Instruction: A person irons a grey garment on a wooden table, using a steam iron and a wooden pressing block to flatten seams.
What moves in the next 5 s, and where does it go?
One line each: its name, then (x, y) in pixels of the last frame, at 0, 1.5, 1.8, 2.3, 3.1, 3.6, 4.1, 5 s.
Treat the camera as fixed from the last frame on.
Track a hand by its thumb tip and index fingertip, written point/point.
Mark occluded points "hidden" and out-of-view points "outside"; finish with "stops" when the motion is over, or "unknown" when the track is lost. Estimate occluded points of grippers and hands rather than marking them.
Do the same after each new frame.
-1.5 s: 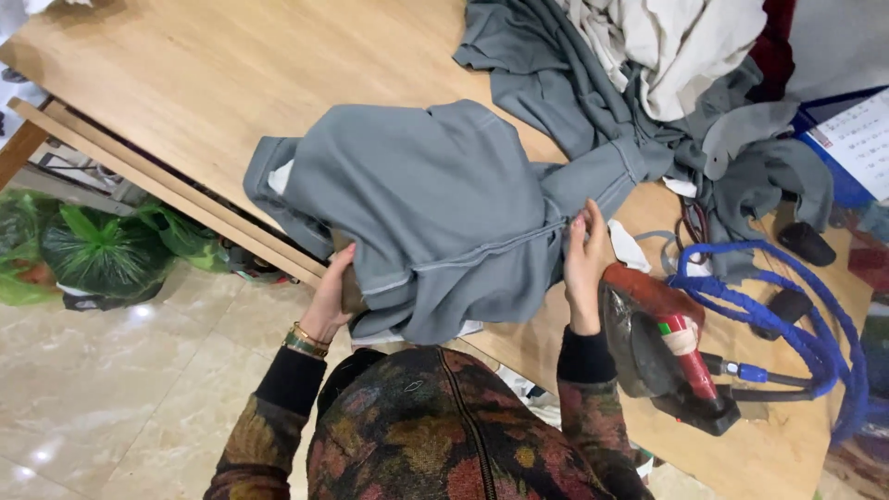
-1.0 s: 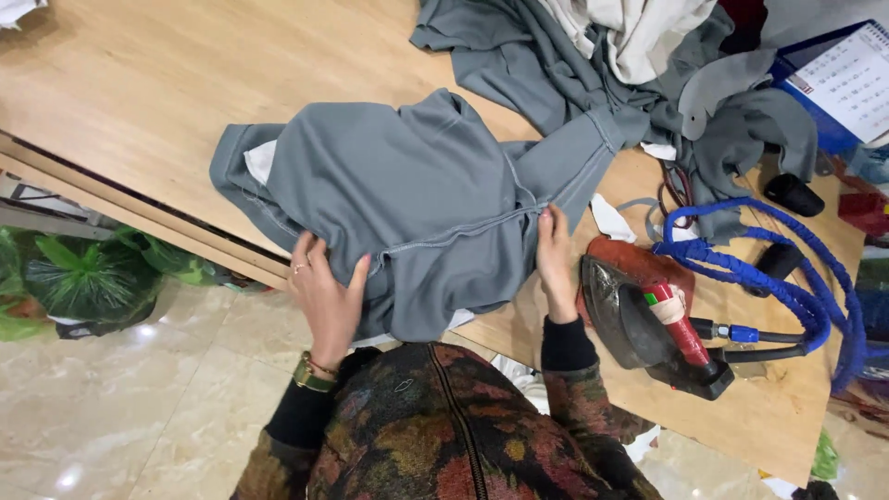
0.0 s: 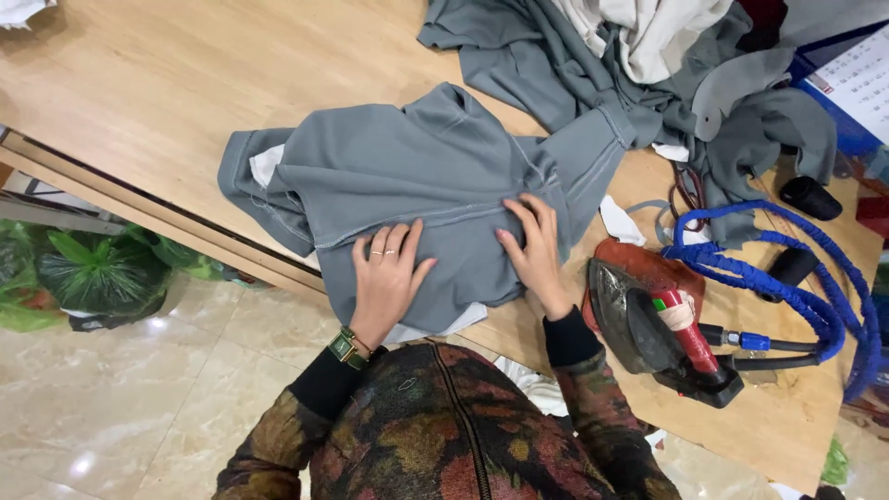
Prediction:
grey garment: (417, 201) (426, 201) (424, 202) (399, 191) (394, 185) (396, 201) (392, 183) (406, 204)
steam iron with red handle: (661, 328) (652, 322) (647, 314) (485, 234) (430, 237) (528, 229) (413, 239) (565, 239)
left hand: (435, 257)/(419, 224) (397, 270)/(367, 232) (375, 275)/(346, 241) (336, 233)/(312, 227) (320, 235)/(319, 236) stops
right hand: (499, 231)/(507, 201) (657, 292)/(688, 263) (652, 292)/(667, 277) (461, 249)/(485, 216) (395, 257)/(414, 225) (520, 231)/(548, 211) (373, 259)/(391, 225) (549, 225)/(577, 209)

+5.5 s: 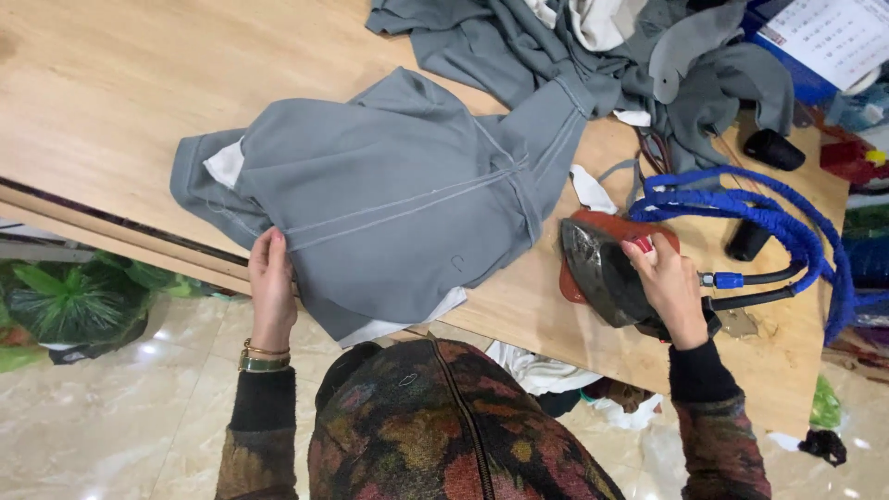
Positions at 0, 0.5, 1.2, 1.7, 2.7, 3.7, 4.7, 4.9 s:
grey garment: (389, 201) (389, 200) (405, 192) (399, 191) (366, 181) (366, 181) (387, 200) (370, 200)
steam iron with red handle: (628, 281) (637, 282) (637, 282) (620, 277) (378, 252) (387, 255) (614, 287) (616, 283)
left hand: (276, 235)/(279, 227) (290, 238)/(275, 235) (313, 221)/(301, 193) (316, 206)/(297, 177) (261, 201)/(280, 188) (196, 206)/(244, 199) (288, 208)/(266, 203) (173, 250)/(177, 246)
right hand: (626, 247)/(642, 250) (496, 185)/(503, 192) (508, 192)/(517, 164) (614, 244)/(639, 226) (359, 273)/(374, 242) (356, 278)/(377, 243) (641, 243)/(634, 277) (642, 238)/(640, 252)

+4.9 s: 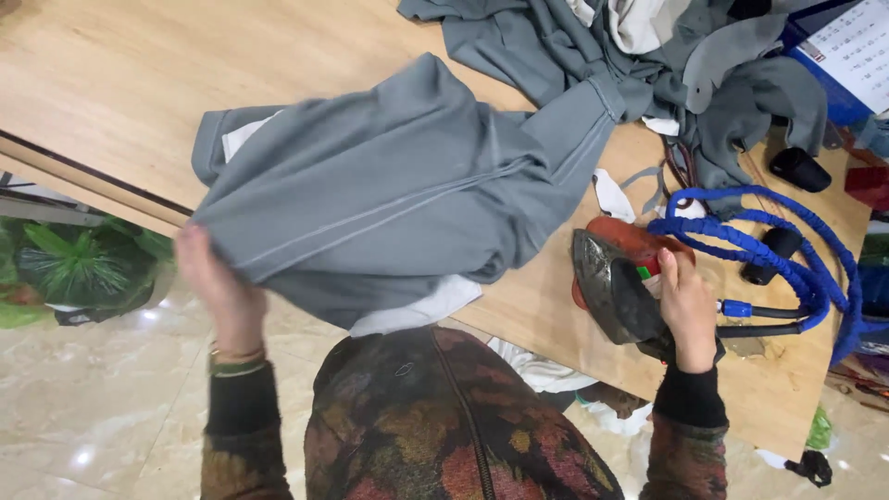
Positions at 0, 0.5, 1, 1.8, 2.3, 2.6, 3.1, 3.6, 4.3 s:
steam iron with red handle: (636, 292) (648, 301) (648, 301) (648, 301) (648, 301) (646, 293) (623, 266) (578, 212) (541, 224)
left hand: (196, 223)/(199, 219) (361, 231)/(342, 213) (434, 264)/(431, 219) (492, 239)/(480, 197) (501, 247)/(491, 197) (501, 249)/(486, 205) (493, 253)/(491, 201) (475, 260)/(472, 212) (416, 262)/(405, 219)
right hand: (667, 248)/(661, 262) (518, 237)/(512, 207) (533, 178)/(546, 161) (508, 199)/(499, 188) (512, 208)/(512, 189) (627, 254)/(661, 231) (625, 242)/(637, 211) (563, 212)/(563, 179) (509, 229)/(513, 188)

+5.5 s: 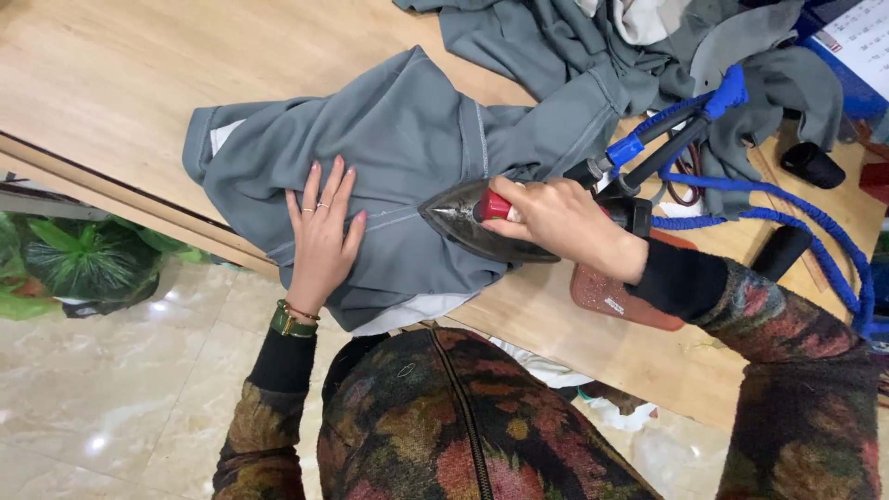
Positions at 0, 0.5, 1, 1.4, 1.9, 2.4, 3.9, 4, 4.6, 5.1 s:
grey garment: (396, 181) (396, 181) (396, 181) (400, 181) (394, 186) (408, 106) (423, 176) (424, 178) (414, 183) (408, 185)
steam iron with red handle: (514, 219) (549, 221) (622, 275) (648, 293) stops
left hand: (363, 212)/(354, 171) (362, 211)/(354, 171) (357, 211)/(337, 170) (308, 228)/(266, 201) (357, 251)/(304, 192) (334, 203)/(309, 201) (393, 206)/(394, 166) (400, 208)/(397, 205) (317, 265)/(315, 254) (269, 189)/(269, 191)
right hand: (489, 225)/(495, 192) (528, 217)/(544, 187) (621, 235)/(639, 227) (647, 259)/(666, 248) (470, 212)/(498, 166) (554, 139)/(600, 101) (525, 255)/(536, 227) (466, 260)/(487, 201) (535, 238)/(535, 231) (520, 170)/(515, 160)

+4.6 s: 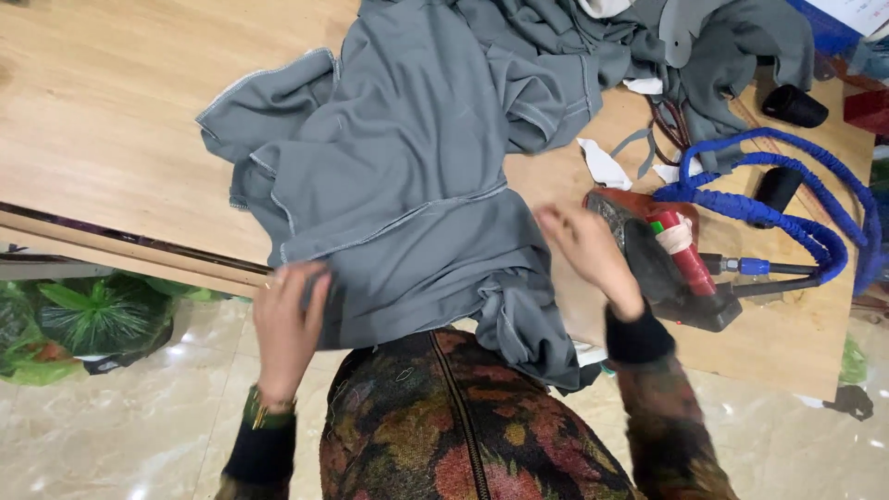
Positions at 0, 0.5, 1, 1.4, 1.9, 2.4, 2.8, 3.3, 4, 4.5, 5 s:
steam iron with red handle: (661, 261) (661, 261) (661, 261) (661, 261) (661, 261) (658, 254) (641, 248) (541, 189) (455, 221) (492, 218) (548, 205)
left hand: (329, 282)/(326, 271) (271, 216)/(271, 218) (306, 223)/(254, 217) (319, 209)/(308, 213) (318, 208)/(271, 192) (454, 248)/(414, 201) (473, 242)/(441, 197) (463, 243)/(435, 202) (325, 229)/(310, 205) (308, 233)/(297, 206) (306, 232)/(297, 203)
right hand: (536, 221)/(535, 214) (510, 158)/(504, 150) (483, 145)/(478, 138) (440, 142)/(448, 132) (500, 223)/(503, 186) (639, 227)/(678, 195) (644, 214)/(660, 194) (528, 188)/(536, 160) (420, 222)/(445, 194) (472, 212)/(494, 185) (543, 195)/(557, 171)

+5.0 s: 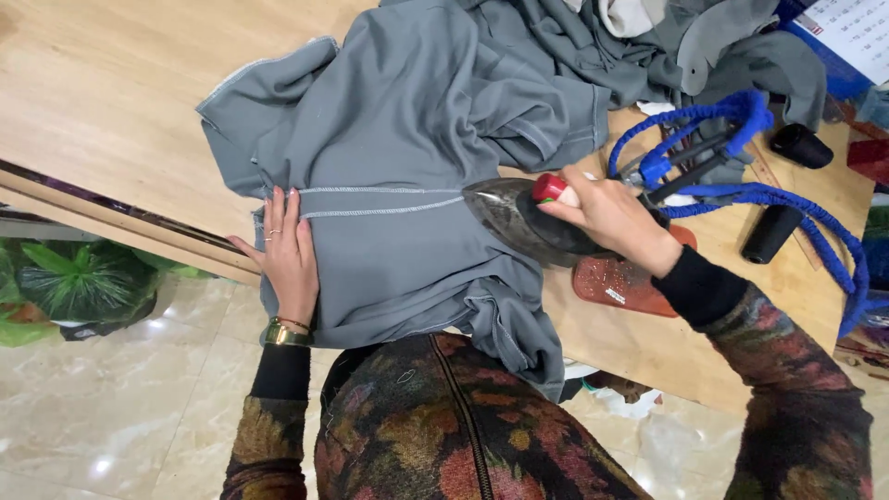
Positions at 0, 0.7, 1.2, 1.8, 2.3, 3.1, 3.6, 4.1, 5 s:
grey garment: (396, 181) (396, 181) (396, 181) (396, 181) (396, 181) (396, 181) (406, 182) (419, 189) (427, 187)
steam iron with red handle: (549, 219) (570, 238) (571, 233) (499, 231) (477, 226) (654, 275) (666, 281) stops
left hand: (301, 220)/(295, 190) (301, 220)/(293, 190) (302, 218)/(296, 190) (300, 221)/(292, 192) (301, 223)/(292, 194) (452, 258)/(439, 209) (452, 279)/(463, 244) (556, 260)/(552, 227) (374, 189)/(370, 164)
right hand: (545, 209)/(561, 186) (573, 178)/(581, 197) (578, 162)/(576, 185) (475, 217)/(493, 192) (453, 220)/(472, 191) (650, 239)/(667, 236) (544, 205)/(551, 190) (530, 168)/(540, 162) (522, 242)/(537, 196)

